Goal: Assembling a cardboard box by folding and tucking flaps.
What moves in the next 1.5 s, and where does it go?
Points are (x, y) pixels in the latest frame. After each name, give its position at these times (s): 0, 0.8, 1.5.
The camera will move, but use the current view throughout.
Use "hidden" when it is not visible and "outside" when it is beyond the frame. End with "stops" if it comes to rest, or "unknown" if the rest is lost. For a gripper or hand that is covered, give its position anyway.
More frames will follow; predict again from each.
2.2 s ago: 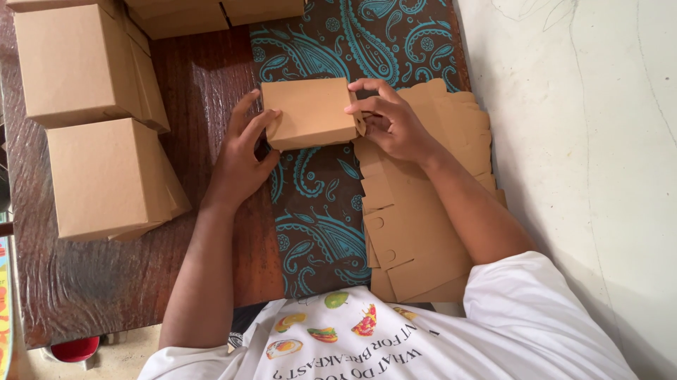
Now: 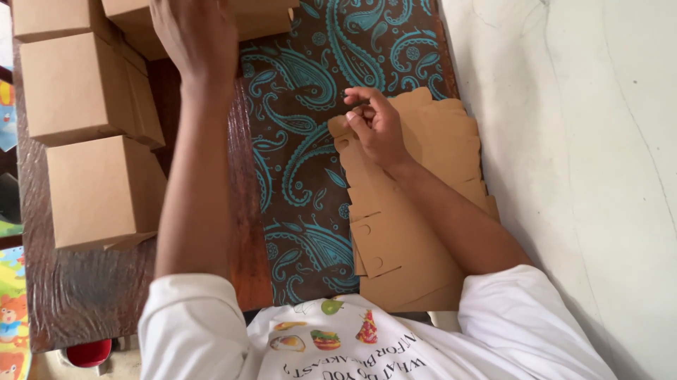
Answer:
folded brown cardboard box: hidden (41, 189) (68, 191)

